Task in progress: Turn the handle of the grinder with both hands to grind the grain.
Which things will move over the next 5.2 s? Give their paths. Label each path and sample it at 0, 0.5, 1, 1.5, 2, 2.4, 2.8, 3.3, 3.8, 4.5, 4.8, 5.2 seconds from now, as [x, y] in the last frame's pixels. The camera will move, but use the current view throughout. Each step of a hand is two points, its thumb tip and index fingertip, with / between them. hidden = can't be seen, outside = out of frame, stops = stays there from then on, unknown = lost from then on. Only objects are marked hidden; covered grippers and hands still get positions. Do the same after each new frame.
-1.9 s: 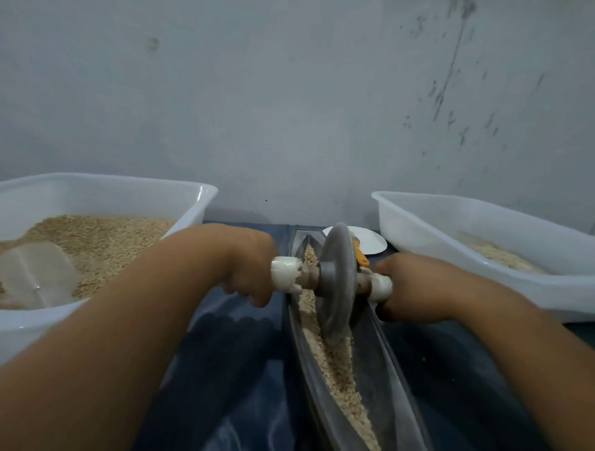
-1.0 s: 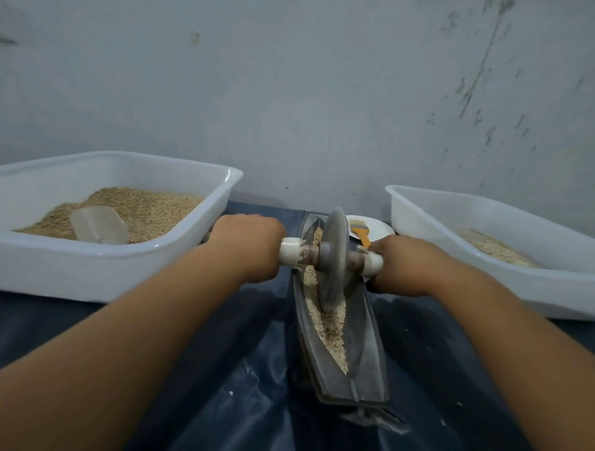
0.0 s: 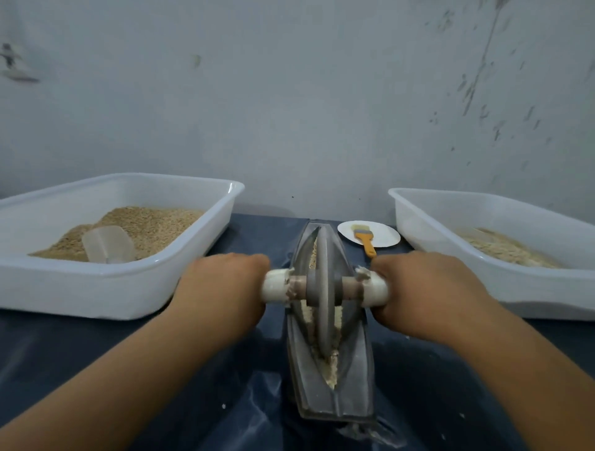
metal grinding wheel with white handles: [324, 287] [329, 288] [322, 274] [323, 273] [328, 278] [329, 274] [332, 272] [322, 275] [325, 283] [324, 296] [325, 286] [323, 286]
left hand: [260, 285]/[255, 284] [264, 288]/[263, 279] [271, 276]/[266, 268] [276, 272]/[271, 264] [273, 273]/[267, 268] [277, 266]/[272, 263] [281, 254]/[280, 251] [263, 276]/[262, 274] [256, 284]/[257, 283] [244, 316]/[245, 304] [264, 280]/[261, 275] [261, 286]/[259, 280]
right hand: [381, 300]/[388, 291] [379, 302]/[386, 294] [368, 283]/[374, 276] [376, 280]/[371, 273] [375, 286]/[380, 280] [376, 281]/[379, 275] [374, 277]/[376, 272] [377, 273]/[377, 268] [385, 287]/[381, 279] [387, 318]/[384, 287] [375, 304]/[375, 280] [372, 291]/[366, 269]

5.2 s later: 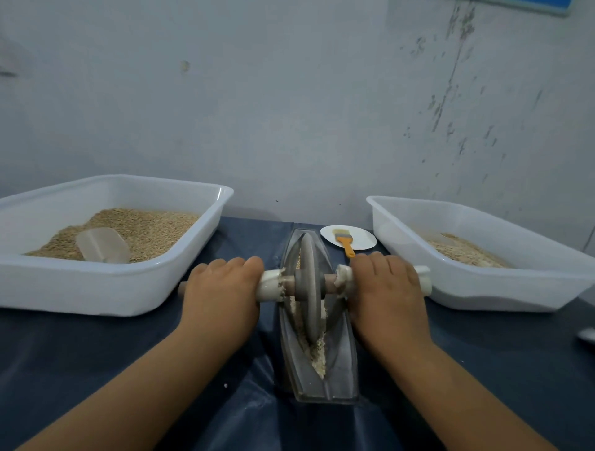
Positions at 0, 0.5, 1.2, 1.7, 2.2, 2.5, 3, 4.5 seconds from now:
metal grinding wheel with white handles: [311, 285] [318, 287] [313, 300] [312, 298] [311, 297] [311, 276] [312, 274] [317, 256]
left hand: [255, 284]/[254, 279] [262, 278]/[264, 271] [241, 323]/[245, 308] [240, 323]/[243, 308] [244, 315]/[244, 303] [260, 272]/[259, 267] [265, 263]/[266, 259] [270, 261]/[269, 250]
right hand: [352, 288]/[348, 269] [367, 306]/[355, 277] [372, 320]/[366, 281] [368, 319]/[365, 281] [373, 321]/[362, 283] [358, 278]/[349, 266] [364, 283]/[357, 275] [346, 268]/[352, 267]

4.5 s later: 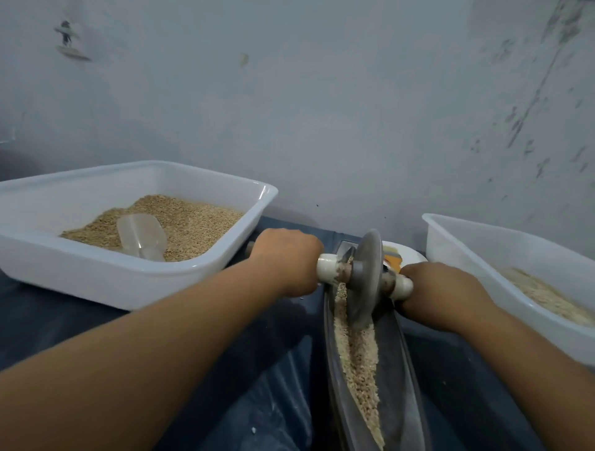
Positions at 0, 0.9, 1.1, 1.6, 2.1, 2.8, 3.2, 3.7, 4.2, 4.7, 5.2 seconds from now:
metal grinding wheel with white handles: [366, 277] [370, 275] [376, 290] [361, 285] [362, 279] [373, 286] [370, 284] [366, 285] [372, 279] [369, 272] [355, 269]
left hand: [313, 276]/[313, 263] [315, 269]/[315, 255] [315, 277]/[316, 266] [302, 282]/[301, 272] [308, 277]/[305, 265] [311, 273]/[315, 263] [316, 273]/[317, 262] [308, 276]/[311, 265] [320, 267]/[321, 254] [318, 267]/[318, 253] [305, 277]/[304, 266]
right hand: [399, 297]/[407, 297] [399, 307]/[399, 301] [409, 324]/[407, 318] [400, 313]/[406, 307] [397, 309]/[403, 303] [404, 323]/[403, 314] [401, 318]/[404, 311] [402, 318]/[406, 312] [400, 322]/[403, 310] [402, 316]/[405, 309] [400, 307]/[413, 303]

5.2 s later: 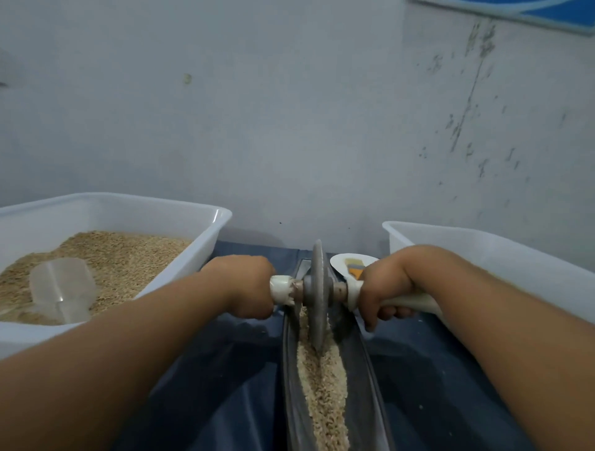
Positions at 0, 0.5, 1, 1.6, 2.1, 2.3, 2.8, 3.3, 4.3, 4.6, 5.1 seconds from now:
metal grinding wheel with white handles: [318, 292] [317, 306] [329, 331] [324, 304] [325, 288] [323, 294] [324, 319] [330, 327] [339, 364] [330, 344] [333, 357]
left hand: [265, 308]/[263, 295] [261, 320]/[266, 306] [260, 338]/[266, 324] [261, 302]/[266, 291] [267, 278]/[269, 273] [264, 288]/[266, 284] [264, 313]/[262, 304] [267, 314]/[268, 310] [252, 362]/[258, 355] [266, 329]/[261, 330] [249, 363]/[252, 358]
right hand: [369, 328]/[380, 323] [367, 342]/[371, 329] [381, 358]/[383, 347] [369, 311]/[382, 310] [369, 301]/[379, 299] [373, 311]/[380, 307] [378, 332]/[387, 325] [383, 350]/[388, 341] [397, 378]/[421, 376] [383, 349]/[393, 342] [388, 371]/[408, 361]

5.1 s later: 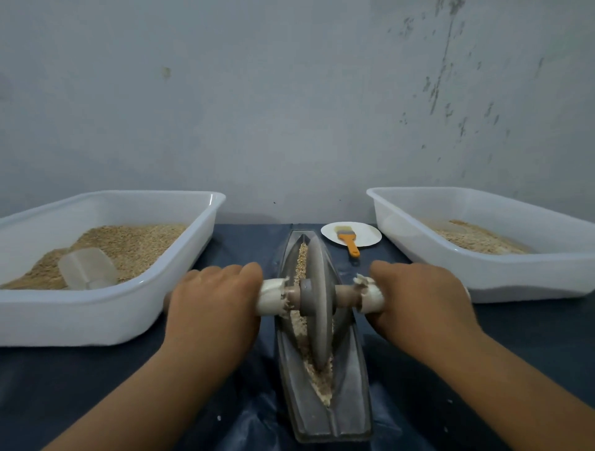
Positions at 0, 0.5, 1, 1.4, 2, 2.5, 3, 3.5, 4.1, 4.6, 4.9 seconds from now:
metal grinding wheel with white handles: [317, 298] [312, 281] [310, 265] [313, 257] [317, 263] [322, 257] [323, 257] [321, 259] [314, 255] [315, 261] [317, 254]
left hand: [251, 311]/[250, 302] [253, 285]/[250, 282] [261, 265]/[262, 259] [267, 255]/[266, 248] [267, 266]/[266, 254] [267, 262]/[263, 249] [267, 262]/[265, 250] [263, 265]/[265, 255] [263, 263]/[262, 251] [258, 275]/[261, 260] [264, 260]/[265, 247]
right hand: [365, 306]/[378, 294] [360, 280]/[370, 277] [354, 268]/[356, 263] [353, 272]/[356, 266] [356, 277]/[358, 272] [348, 264]/[359, 265] [353, 268]/[361, 265] [356, 269]/[364, 264] [357, 257]/[366, 255] [359, 268]/[367, 262] [361, 250]/[369, 252]

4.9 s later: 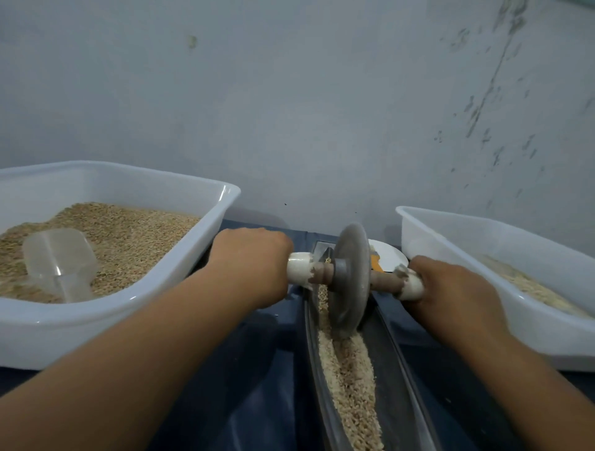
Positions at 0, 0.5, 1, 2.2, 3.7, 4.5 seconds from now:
metal grinding wheel with white handles: [350, 278] [356, 281] [348, 285] [349, 294] [368, 353] [354, 339]
left hand: [285, 276]/[288, 260] [286, 278]/[287, 260] [274, 296]/[280, 277] [282, 286]/[286, 278] [269, 353]/[280, 341] [269, 337]/[265, 334]
right hand: [402, 281]/[412, 285] [404, 289]/[414, 295] [405, 298]/[414, 297] [397, 312]/[413, 311] [428, 363]/[447, 362] [422, 334]/[441, 334]

